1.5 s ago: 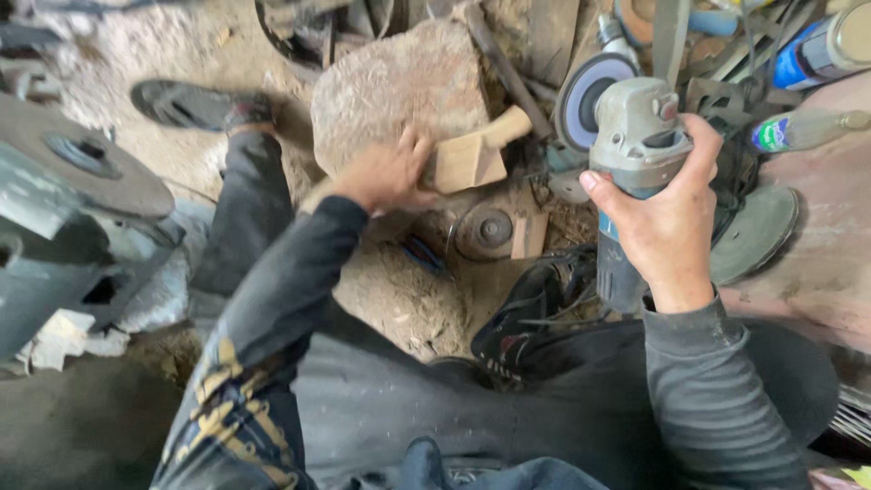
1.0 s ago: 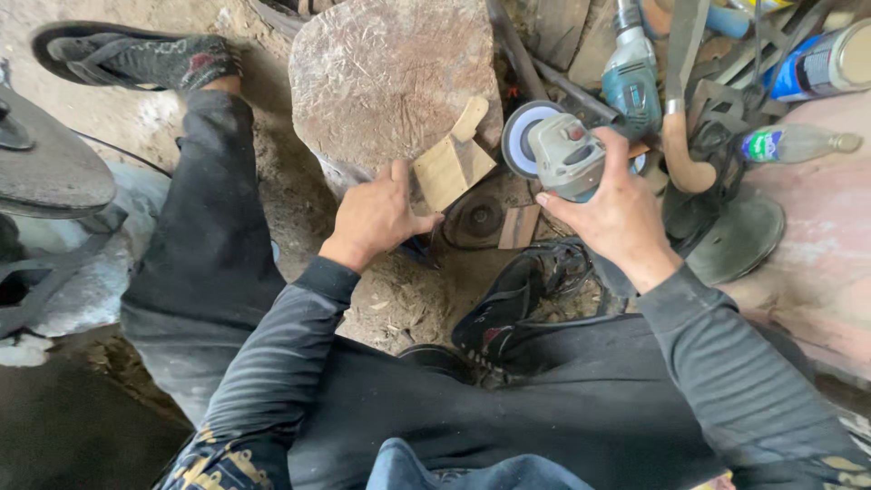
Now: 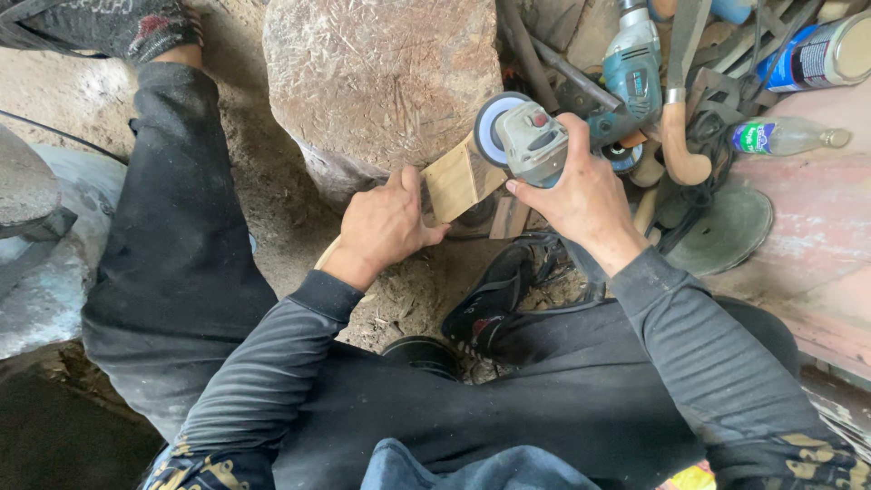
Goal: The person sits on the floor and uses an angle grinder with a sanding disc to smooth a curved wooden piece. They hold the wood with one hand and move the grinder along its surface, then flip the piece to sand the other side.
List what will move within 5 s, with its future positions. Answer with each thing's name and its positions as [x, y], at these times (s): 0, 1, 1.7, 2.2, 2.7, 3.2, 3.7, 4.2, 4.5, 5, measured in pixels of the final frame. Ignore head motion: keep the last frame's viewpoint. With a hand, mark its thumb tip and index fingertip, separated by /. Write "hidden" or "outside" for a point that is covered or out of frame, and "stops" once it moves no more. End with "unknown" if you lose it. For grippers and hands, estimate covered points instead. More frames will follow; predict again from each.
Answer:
angle grinder with sanding disc: [542, 161] [544, 151] [537, 150] [544, 146] [534, 154] [559, 119] [545, 135] [591, 116] [654, 127] [680, 142]
curved wooden sheath piece: [414, 203] [413, 201] [414, 200] [413, 200] [413, 200] [414, 199] [413, 201] [420, 201] [407, 190] [378, 142]
left hand: [448, 230]/[406, 186] [447, 230]/[406, 186] [446, 229]/[407, 186] [446, 231]/[408, 186] [446, 229]/[407, 186] [446, 230]/[408, 186] [447, 230]/[409, 185] [439, 220]/[416, 187] [403, 195]/[406, 181] [394, 144]/[423, 96]
right hand: [514, 186]/[560, 119] [515, 176]/[565, 111] [507, 174]/[558, 107] [514, 170]/[563, 105] [508, 178]/[557, 110] [527, 146]/[583, 77] [514, 160]/[567, 93] [549, 140]/[619, 74] [602, 145]/[698, 81] [623, 150]/[720, 96]

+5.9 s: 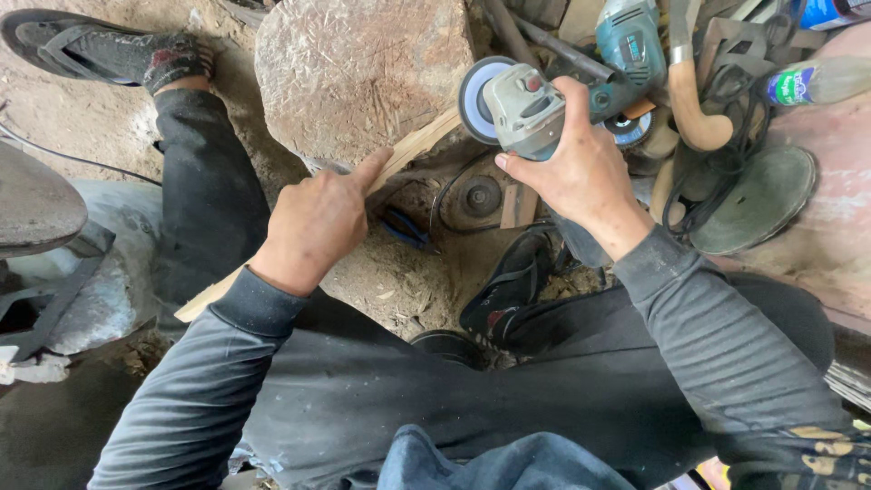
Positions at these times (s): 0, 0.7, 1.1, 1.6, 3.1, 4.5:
angle grinder with sanding disc: [536, 133] [529, 133] [502, 148] [529, 134] [516, 142] [516, 140]
curved wooden sheath piece: [347, 197] [340, 194] [340, 196] [340, 196] [339, 196] [398, 205]
left hand: [346, 198]/[381, 141] [346, 196]/[381, 139] [347, 195]/[381, 140] [348, 198]/[381, 141] [347, 196]/[380, 141] [421, 190]/[383, 192]
right hand: [502, 161]/[555, 85] [495, 160]/[548, 83] [474, 181]/[519, 95] [495, 162]/[548, 81] [486, 172]/[535, 93] [488, 169]/[534, 97]

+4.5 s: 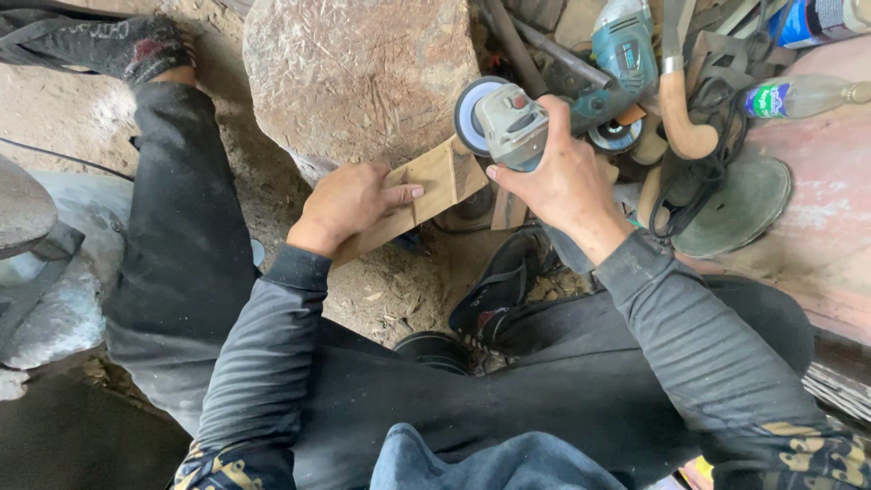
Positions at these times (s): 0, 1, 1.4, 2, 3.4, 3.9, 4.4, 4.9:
angle grinder with sanding disc: [523, 144] [539, 127] [517, 150] [548, 120] [534, 138] [557, 133] [529, 176] [551, 144]
curved wooden sheath piece: [397, 207] [397, 208] [396, 209] [397, 208] [397, 208] [392, 196] [377, 182] [384, 163]
left hand: [422, 191]/[380, 192] [424, 191]/[380, 194] [423, 191]/[381, 193] [423, 191]/[380, 194] [423, 193]/[380, 191] [420, 180]/[388, 185] [414, 167]/[381, 158] [406, 148]/[381, 154]
right hand: [494, 172]/[542, 102] [511, 156]/[564, 81] [490, 175]/[535, 105] [516, 146]/[573, 75] [504, 164]/[555, 95] [518, 159]/[578, 91] [503, 201]/[549, 133] [515, 166]/[577, 104]

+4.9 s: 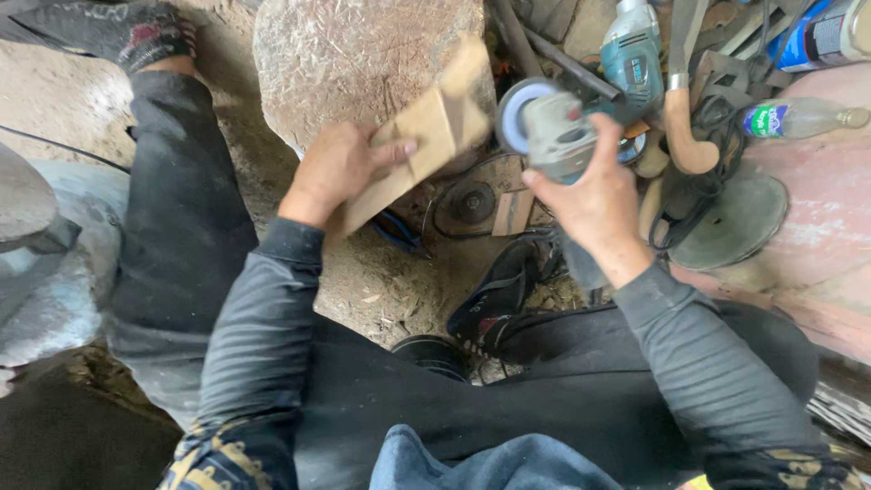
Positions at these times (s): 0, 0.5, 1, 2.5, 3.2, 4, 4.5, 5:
angle grinder with sanding disc: [563, 154] [557, 170] [549, 172] [543, 162] [558, 156] [527, 167] [563, 155] [561, 157]
curved wooden sheath piece: [395, 166] [391, 176] [400, 184] [477, 228] stops
left hand: [418, 152]/[390, 156] [434, 164]/[377, 167] [434, 168]/[385, 168] [482, 203]/[467, 203] [482, 204]/[467, 206] [484, 204]/[463, 212] [482, 204]/[468, 206] [480, 203]/[468, 202]
right hand: [527, 175]/[591, 116] [523, 192]/[580, 128] [519, 195]/[574, 132] [512, 181]/[570, 126] [522, 174]/[585, 121] [500, 190]/[555, 125] [526, 175]/[589, 121] [525, 175]/[588, 122]

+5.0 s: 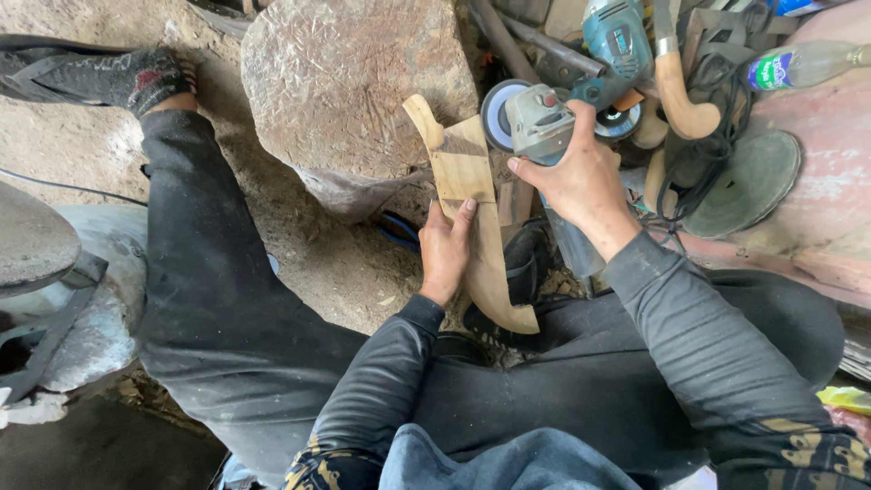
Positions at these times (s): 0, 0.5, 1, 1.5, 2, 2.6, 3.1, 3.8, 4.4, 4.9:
angle grinder with sanding disc: [546, 140] [538, 145] [536, 145] [539, 149] [522, 155] [529, 154] [521, 157] [508, 154] [547, 144] [545, 146]
left hand: [472, 196]/[462, 197] [472, 196]/[461, 198] [471, 195]/[460, 200] [471, 197]/[459, 201] [474, 199]/[457, 210] [472, 198]/[459, 205] [471, 196]/[457, 206] [472, 197]/[454, 213] [470, 197]/[459, 203] [470, 195]/[457, 203]
right hand: [511, 163]/[568, 102] [509, 167]/[564, 104] [508, 170]/[560, 105] [508, 174]/[560, 109] [496, 180]/[544, 111] [502, 179]/[551, 114] [498, 184]/[545, 115] [483, 180]/[529, 107] [512, 170]/[566, 106] [512, 172]/[564, 107]

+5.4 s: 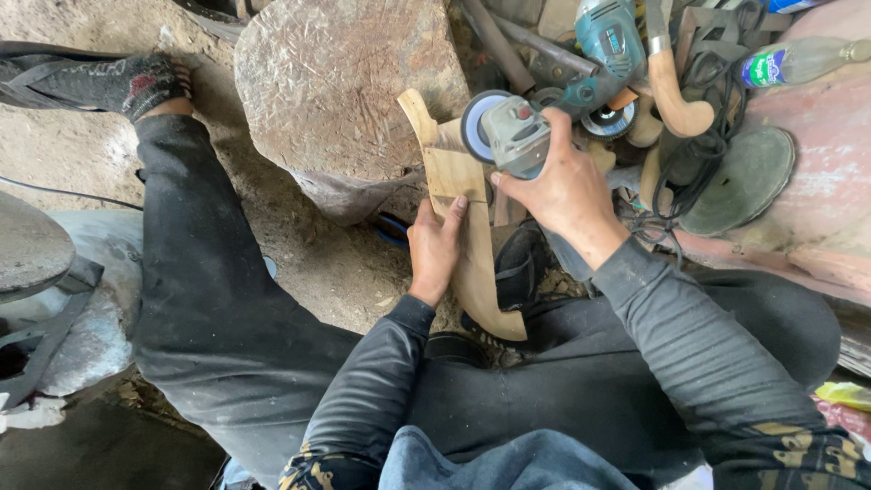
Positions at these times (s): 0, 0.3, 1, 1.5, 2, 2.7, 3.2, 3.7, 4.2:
angle grinder with sanding disc: [523, 152] [541, 144] [520, 144] [545, 122] [524, 162] [495, 155] [496, 178] [497, 145] [493, 141]
curved wooden sheath piece: [464, 219] [464, 220] [464, 219] [426, 191] [349, 170] stops
left hand: [462, 196]/[453, 201] [462, 193]/[455, 196] [463, 194]/[454, 198] [432, 183]/[417, 179] [387, 152]/[352, 144] [385, 158]/[345, 152] [384, 156]/[351, 143] [385, 159]/[346, 148] [386, 164]/[346, 151]
right hand: [496, 178]/[544, 114] [508, 169]/[562, 108] [493, 169]/[539, 104] [501, 151]/[561, 77] [494, 189]/[540, 116] [472, 182]/[507, 110] [474, 205]/[507, 132] [473, 172]/[513, 102] [468, 172]/[507, 99]

